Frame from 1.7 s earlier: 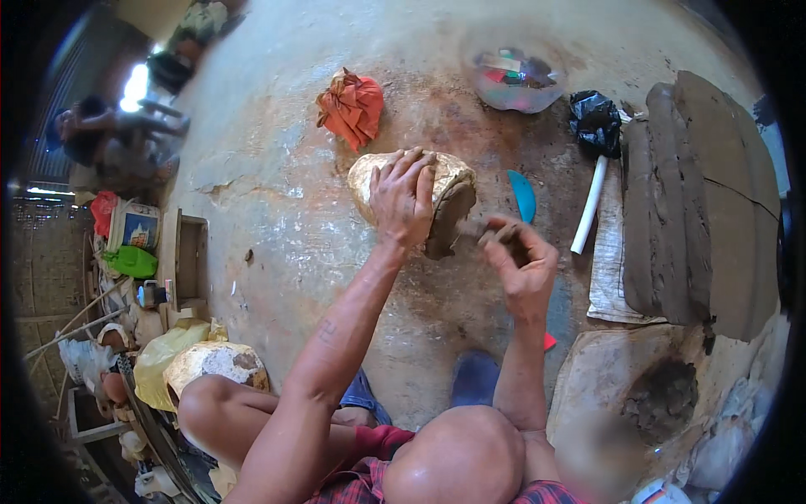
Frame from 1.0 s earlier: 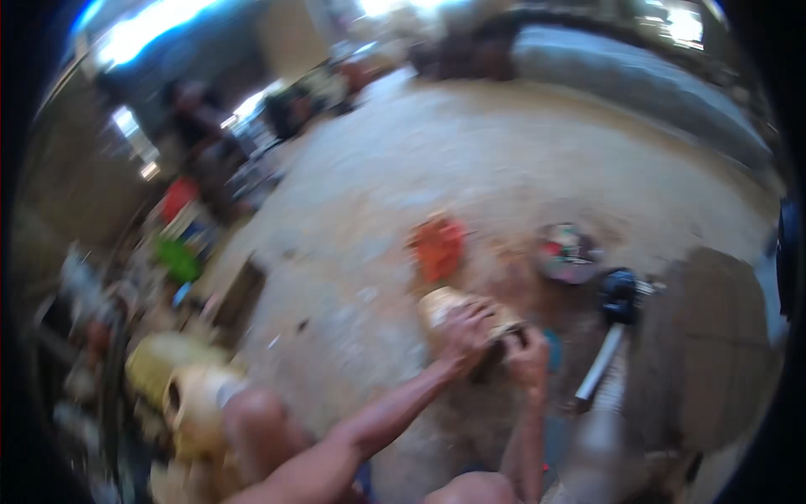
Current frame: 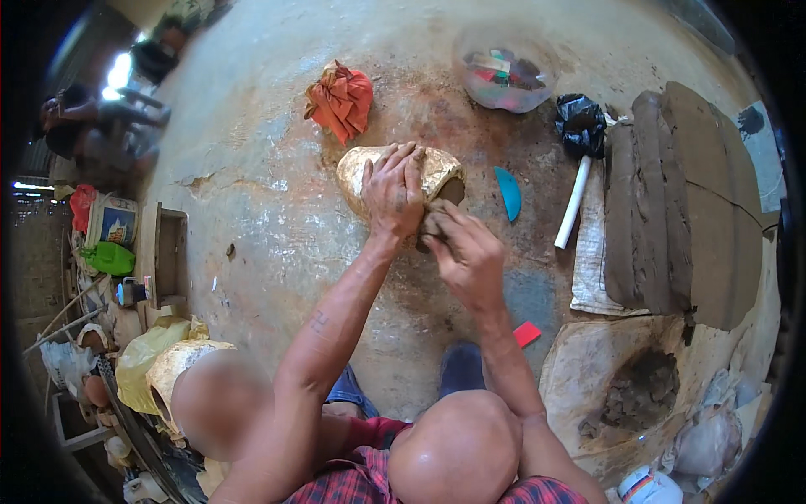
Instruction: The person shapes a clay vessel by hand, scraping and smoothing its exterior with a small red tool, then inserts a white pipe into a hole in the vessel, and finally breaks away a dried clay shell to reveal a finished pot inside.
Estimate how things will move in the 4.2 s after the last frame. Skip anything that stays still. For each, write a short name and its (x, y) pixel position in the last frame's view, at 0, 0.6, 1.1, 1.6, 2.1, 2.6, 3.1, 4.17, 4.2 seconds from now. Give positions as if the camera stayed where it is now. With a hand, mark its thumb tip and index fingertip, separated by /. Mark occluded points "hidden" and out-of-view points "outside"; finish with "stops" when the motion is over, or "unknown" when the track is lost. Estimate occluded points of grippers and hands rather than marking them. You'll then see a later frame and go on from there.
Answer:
cream plaster mold half: (393, 170) (398, 171) (401, 175) (405, 173) (402, 167) (402, 162) (407, 158) (414, 175) (411, 176)
cream plaster mold half: (388, 202) (390, 204) (393, 213) (396, 216) (401, 202) (408, 197) (407, 196) (403, 213) (400, 214)
brown clay pot: (447, 194) (439, 203) (439, 212) (438, 212) (447, 194) (450, 186) (448, 168) (445, 207) (441, 209)
scrap of wet clay: (433, 224) (422, 247) (432, 257) (658, 380) hidden hidden hidden hidden hidden
scrap of wet clay: hidden hidden hidden hidden hidden (448, 229) (426, 252) hidden hidden
left hand: (411, 162)/(417, 150) (410, 156)/(415, 145) (421, 164)/(419, 148) (426, 175)/(417, 150) (446, 146)/(430, 133) (454, 130)/(435, 123) (449, 111)/(425, 116) (432, 162)/(422, 141) (428, 166)/(419, 144)
right hand: (438, 242)/(445, 216) (425, 267)/(421, 251) (432, 274)/(431, 258) (645, 382)/(657, 381) (452, 268)/(473, 250) (431, 233)/(451, 222) (417, 250)/(432, 242) (511, 337)/(537, 330) (511, 337)/(536, 330)

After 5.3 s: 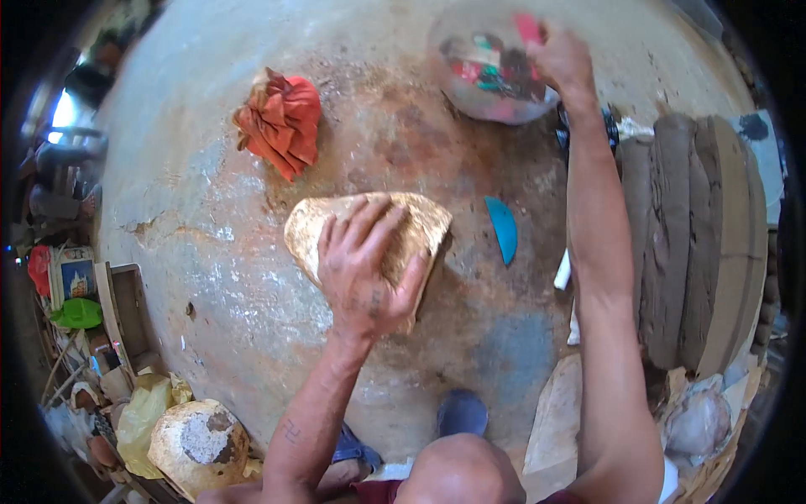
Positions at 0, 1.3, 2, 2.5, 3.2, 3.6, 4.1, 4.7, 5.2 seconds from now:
cream plaster mold half: (371, 233) (408, 236) (403, 240) (407, 244) (403, 241) (400, 243) (406, 249) (371, 263) (357, 248)
cream plaster mold half: (375, 277) (389, 295) (384, 297) (389, 298) (385, 300) (382, 297) (392, 302) (373, 306) (364, 294)
red plastic scraper: (529, 30) (427, 273) (402, 318) (442, 242) (418, 283) (430, 323) (660, 417) (611, 363) (541, 296)
scrap of wet clay: hidden hidden hidden hidden (418, 306) (427, 361) hidden hidden hidden
left hand: (419, 252)/(402, 209) (400, 230)/(392, 198) (422, 241)/(399, 197) (418, 248)/(398, 198) (409, 245)/(391, 198) (408, 247)/(393, 203) (394, 247)/(378, 195) (234, 299)/(222, 265) (305, 206)/(332, 197)
right hand: (529, 43)/(538, 38) (433, 282)/(430, 267) (419, 318)/(411, 302) (456, 263)/(456, 236) (431, 307)/(428, 302) (459, 344)/(448, 331) (649, 426)/(660, 415) (512, 242)/(521, 202) (358, 296)/(409, 222)

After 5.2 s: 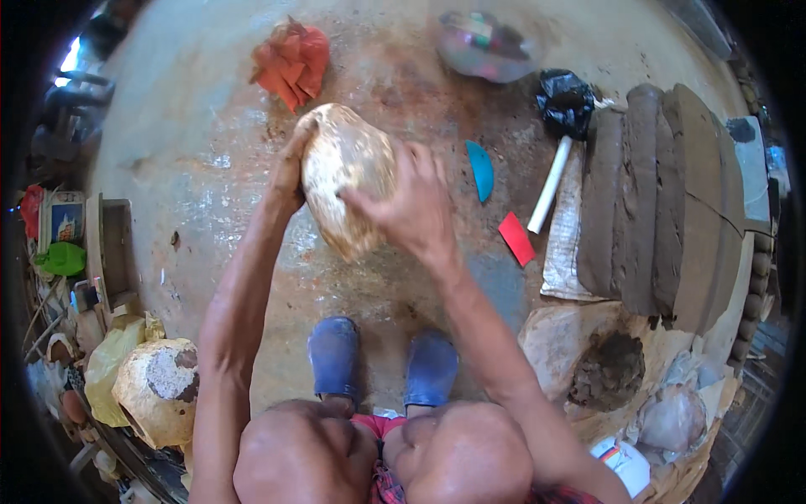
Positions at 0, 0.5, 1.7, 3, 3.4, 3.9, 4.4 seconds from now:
cream plaster mold half: (348, 164) (414, 265) (397, 277) (392, 280) (379, 281) stops
cream plaster mold half: (348, 208) (397, 311) (374, 324) (377, 318) (384, 322) stops
white plastic pipe: (550, 184) (550, 184) (557, 246) (435, 401) (384, 394) (385, 379) (368, 384)
left hand: (306, 128)/(329, 129) (394, 335)/(395, 249) (390, 352)/(412, 275) (401, 344)/(406, 252) (404, 344)/(411, 268) (408, 341)/(414, 266) (409, 337)/(412, 266)
right hand: (343, 200)/(397, 145) (393, 330)/(450, 272) (560, 275)/(558, 244) (402, 409)/(428, 377) (385, 407)/(411, 379) (393, 346)/(417, 350) (417, 356)/(428, 351)

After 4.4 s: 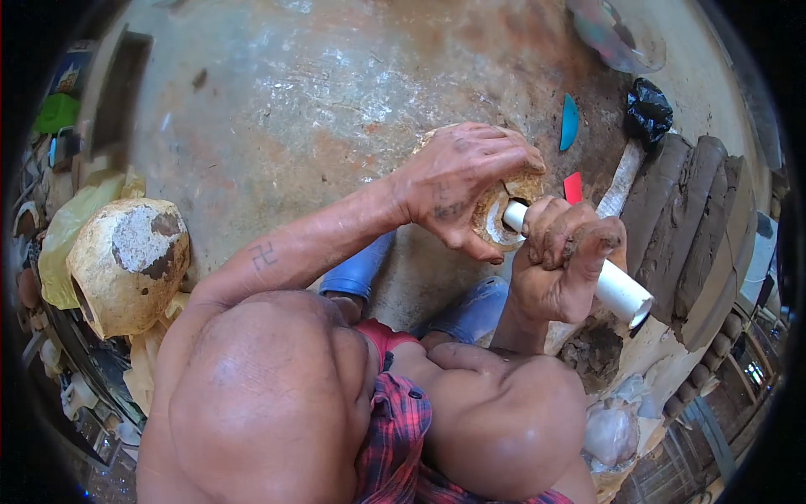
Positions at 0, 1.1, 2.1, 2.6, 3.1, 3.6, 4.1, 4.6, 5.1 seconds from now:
white plastic pipe: (579, 260) (575, 262) (573, 267) (576, 264) (569, 259) (689, 316) (650, 274) (654, 255) (623, 153)
left hand: (496, 244)/(536, 170) (496, 244)/(536, 167) (497, 247)/(537, 171) (498, 243)/(540, 169) (494, 250)/(532, 165) (459, 120)/(464, 32) (526, 413)/(491, 317) (486, 189)/(488, 115) (487, 182)/(504, 136)
right hand: (608, 245)/(576, 252) (611, 240)/(568, 248) (548, 249)/(559, 254) (586, 249)/(566, 252) (574, 215)/(560, 236) (727, 346)/(715, 333) (682, 253)/(673, 262) (681, 226)/(676, 231) (621, 147)/(644, 147)

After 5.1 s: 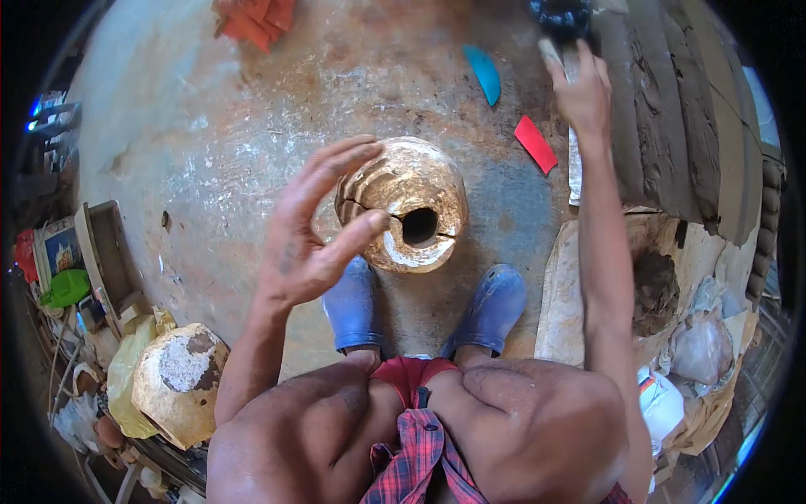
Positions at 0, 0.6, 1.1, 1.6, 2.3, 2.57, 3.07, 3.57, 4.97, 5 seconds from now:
cream plaster mold half: (405, 180) (409, 183) (407, 185) (409, 183) (411, 176) (411, 174) (408, 187) (415, 177) (413, 96) (409, 88)
white plastic pipe: (554, 63) (568, 99) stops
left hand: (372, 212)/(367, 153) (410, 204)/(410, 155) (415, 220)/(415, 161) (408, 219)/(410, 159) (412, 206)/(411, 150) (411, 199)/(410, 146) (397, 240)/(411, 164) (410, 196)/(425, 154) (326, 74)/(364, 79) (322, 71)/(359, 80)
right hand: (545, 59)/(572, 41) (530, 260)/(560, 180) (426, 241)/(463, 195) (425, 239)/(460, 188) unknown

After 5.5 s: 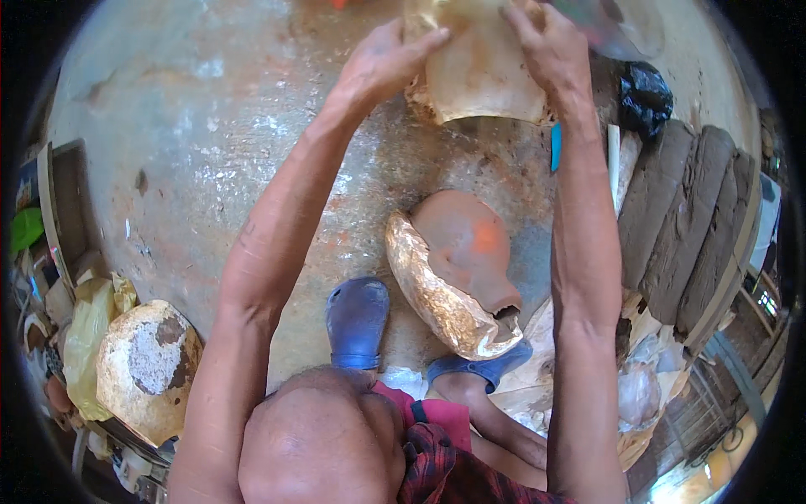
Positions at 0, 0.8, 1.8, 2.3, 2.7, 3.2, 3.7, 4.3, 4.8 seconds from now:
cream plaster mold half: (438, 302) (447, 291) (439, 306) (438, 303) (426, 332) (454, 362) stops
brown clay pot: (466, 249) (479, 268) (466, 246) (462, 251) (462, 251) (462, 251) (469, 262) (476, 271) (476, 271)
left hand: (450, 38)/(432, 39) (409, 300)/(407, 213) (407, 303)/(397, 225) (404, 301)/(393, 221) (385, 318)/(383, 253) (440, 321)/(490, 247) (451, 314)/(503, 236) outside outside
right hand: (511, 11)/(530, 17) (432, 237)/(421, 212) (560, 307)/(528, 259) (503, 345)/(501, 269) (481, 365)/(478, 299) (473, 321)/(517, 266) (459, 321)/(502, 261) (488, 307)/(556, 247) (501, 304)/(564, 247)

